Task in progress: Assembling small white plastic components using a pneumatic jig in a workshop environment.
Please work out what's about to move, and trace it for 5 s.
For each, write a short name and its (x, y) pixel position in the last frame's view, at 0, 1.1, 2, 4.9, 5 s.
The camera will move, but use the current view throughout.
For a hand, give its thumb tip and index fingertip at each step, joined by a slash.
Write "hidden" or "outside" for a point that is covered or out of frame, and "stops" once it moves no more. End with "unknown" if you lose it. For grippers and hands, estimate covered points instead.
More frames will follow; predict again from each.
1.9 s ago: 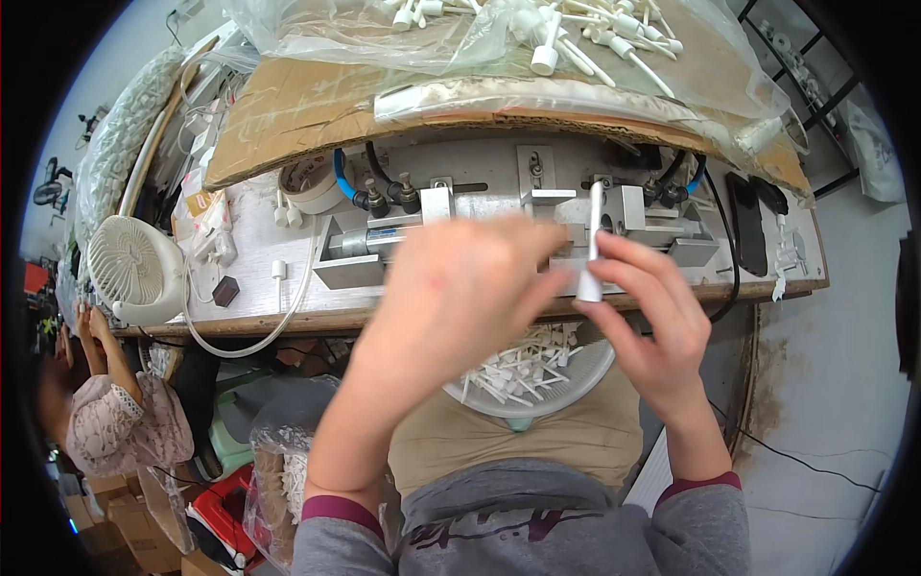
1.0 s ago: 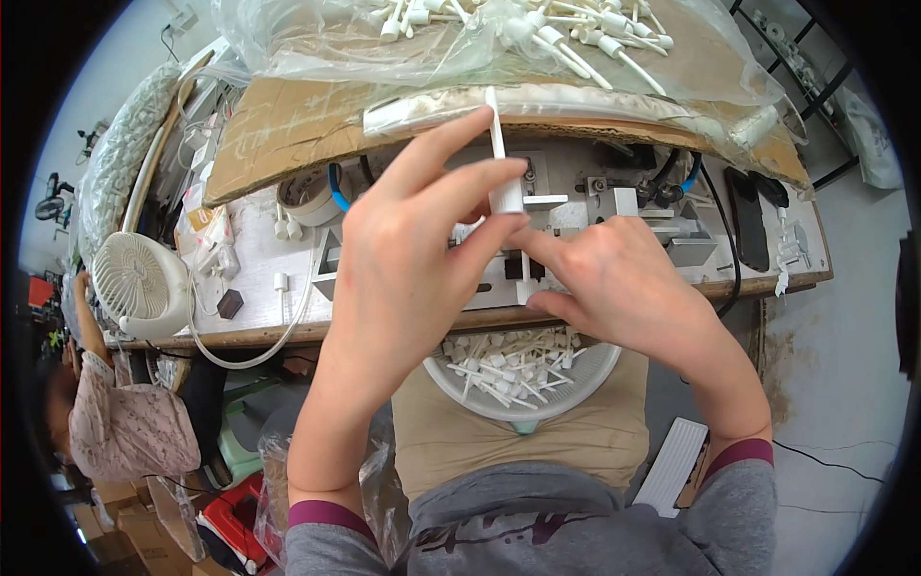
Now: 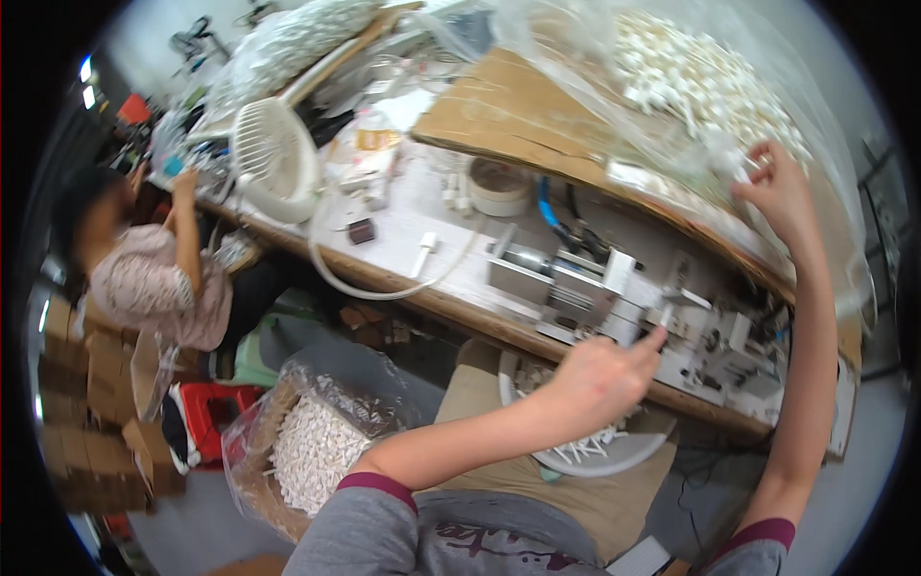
white plastic stem with cap: (751, 166) (743, 385) (652, 495) (658, 310) (659, 310)
white plastic stem with cap: hidden (719, 328) (626, 430) hidden hidden
left hand: (629, 379)/(645, 357) (601, 449)/(606, 425) (620, 463)/(628, 432) (735, 169)/(733, 161) (734, 172)/(733, 161)
right hand: (745, 183)/(757, 158) (727, 352)/(744, 328) (638, 471)/(649, 453) (648, 383)/(654, 370) (648, 384)/(654, 371)

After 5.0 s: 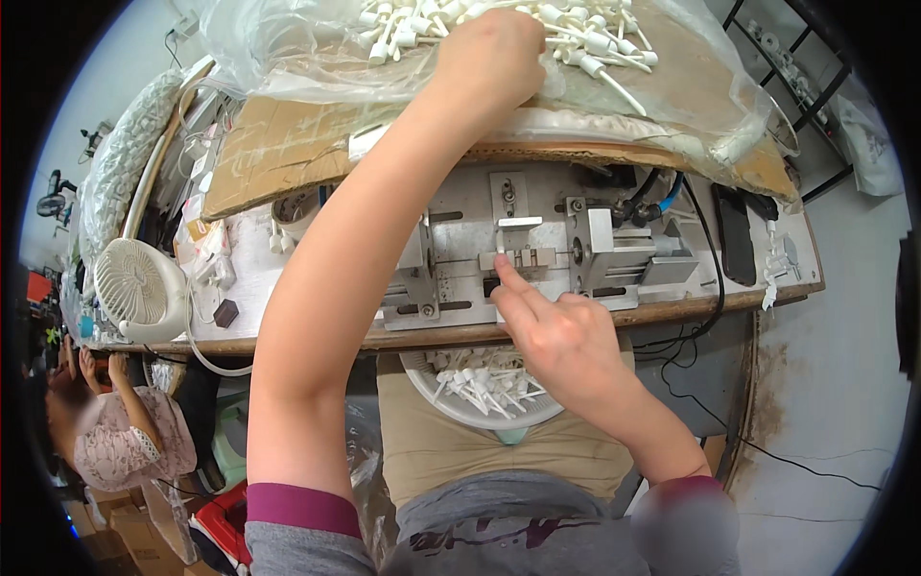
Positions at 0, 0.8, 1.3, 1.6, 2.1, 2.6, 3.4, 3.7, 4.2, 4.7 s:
white plastic stem with cap: hidden (502, 255) (502, 244) (495, 301) hidden hidden hidden hidden hidden hidden
white plastic stem with cap: hidden (586, 67) (577, 67) (517, 111) (478, 197) (506, 248) hidden hidden hidden hidden
white plastic stem with cap: hidden hidden hidden hidden hidden (622, 164) (502, 255) (503, 250) (489, 337) hidden
white plastic stem with cap: hidden hidden hidden hidden hidden (699, 206) (648, 314) (618, 254) (560, 287) (505, 244)
left hand: (529, 58)/(527, 48) (501, 333)/(506, 308) (516, 326)/(517, 290) (530, 139)/(511, 100) (465, 269)/(461, 199) (511, 324)/(514, 296) (504, 335)/(511, 307) (511, 329)/(512, 299) (573, 96)/(562, 69) (563, 110)/(542, 82)
right hand: (528, 326)/(525, 312) (590, 84)/(588, 58) (594, 85)/(583, 58) (551, 129)/(516, 76) (586, 34)/outside (615, 179)/(645, 130) (694, 275)/(650, 297) (651, 273)/(642, 229) (556, 331)/(564, 291) (526, 331)/(520, 312)

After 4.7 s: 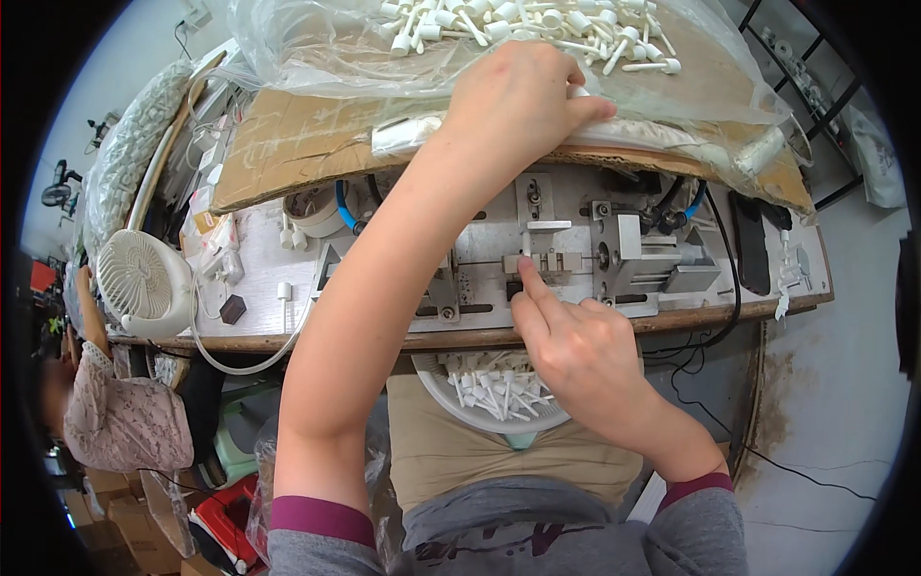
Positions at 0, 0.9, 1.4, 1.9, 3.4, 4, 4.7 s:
white plastic stem with cap: (577, 94) (526, 260) (526, 247) (505, 369) hidden hidden hidden
white plastic stem with cap: hidden hidden hidden (644, 40) (525, 245) hidden hidden
bunch of white plastic stems: hidden hidden hidden hidden (686, 53) (608, 292) (668, 281)
left hand: (590, 112)/(568, 82) (525, 344)/(530, 316) (528, 332)/(532, 302) (542, 264)/(532, 175) (532, 335)/(539, 295) (559, 348)/(548, 282) (526, 334)/(535, 304)
right hand: (546, 338)/(541, 318) (576, 24)/outside (560, 41)/(554, 11) (618, 44)/(619, 25) (658, 61)/(659, 57) (574, 302)/(572, 268) (648, 283)/(644, 271)

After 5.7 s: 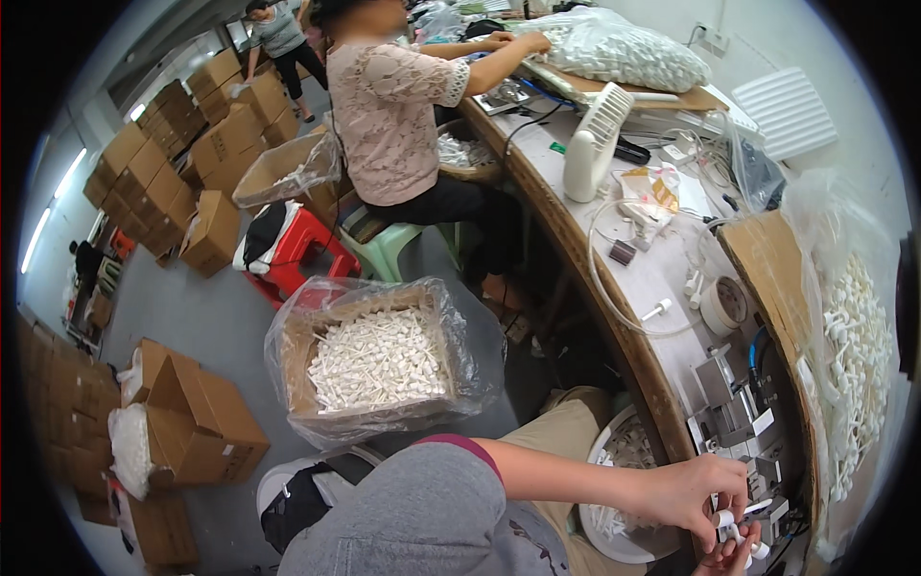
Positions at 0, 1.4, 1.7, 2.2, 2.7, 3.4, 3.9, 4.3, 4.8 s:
white plastic stem with cap: (737, 516) (741, 463) (740, 466) (741, 470) (756, 460) (755, 469) stops
left hand: (707, 544)/(728, 516) (696, 507)/(709, 492) (695, 510)/(705, 494) (694, 513)/(706, 499) (717, 496)/(727, 483) (707, 503)/(709, 498) stops

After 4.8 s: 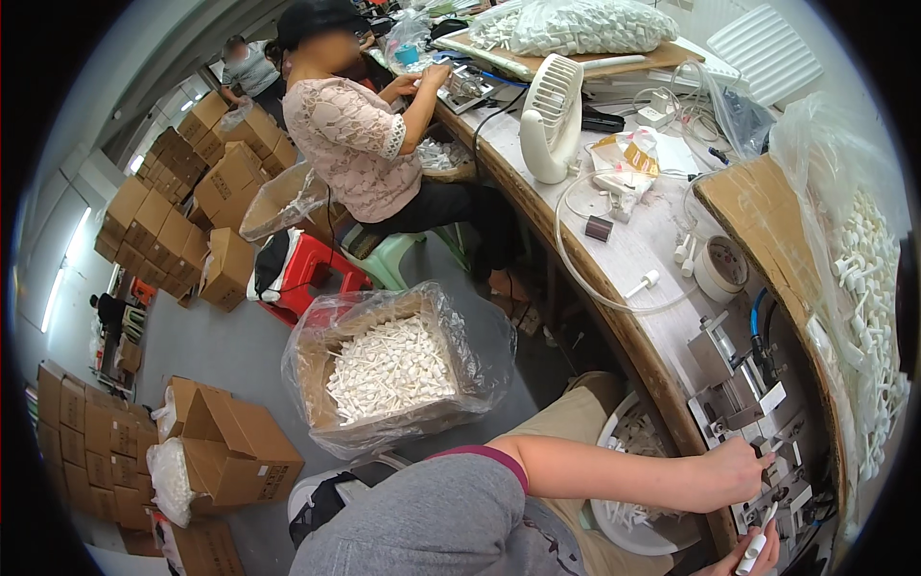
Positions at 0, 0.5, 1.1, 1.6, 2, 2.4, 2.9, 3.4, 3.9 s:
bunch of white plastic stems: (755, 544) (754, 541) (747, 549) (733, 561) (730, 552) (731, 540) (734, 545) (728, 549) (722, 548)
left hand: (723, 496)/(727, 488) (726, 493)/(733, 484) (724, 495)/(731, 485) (727, 509)/(724, 497) (716, 527)/(716, 509) (710, 525)/(718, 508) (728, 505)/(735, 491) (729, 497)/(732, 489) (732, 496)/(733, 488)
right hand: (757, 526)/(771, 527) (755, 527)/(772, 524) (750, 533)/(766, 529) (735, 539)/(748, 543) (733, 529)/(743, 534) (732, 526)/(744, 527) (738, 523)/(753, 522) (729, 535)/(739, 537) (723, 531)/(731, 548)

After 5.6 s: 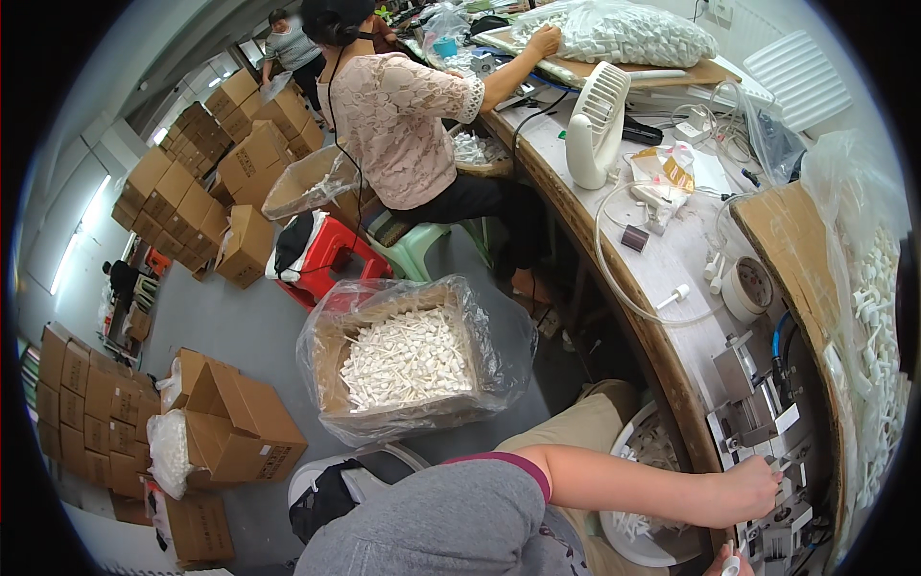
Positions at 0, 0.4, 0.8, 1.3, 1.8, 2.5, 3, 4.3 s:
bunch of white plastic stems: (730, 564) (728, 563) (728, 565) outside outside (748, 545) (764, 540) (761, 483)
white plastic stem with cap: hidden hidden hidden hidden hidden (756, 502) (771, 469) hidden
left hand: (732, 515)/(735, 507) (734, 513)/(736, 506) (739, 509)/(741, 504) (734, 516)/(732, 507) (730, 502)/(739, 494) (724, 523)/(747, 509) (726, 498)/(746, 493) (876, 368)/(886, 351)
right hand: (729, 554)/(739, 555) (730, 545)/(731, 562) (736, 559)/(741, 561) (729, 559)/(736, 558) (715, 562)/(739, 556) (738, 531)/(774, 524) (736, 537)/(769, 536) (735, 506)/(756, 493)

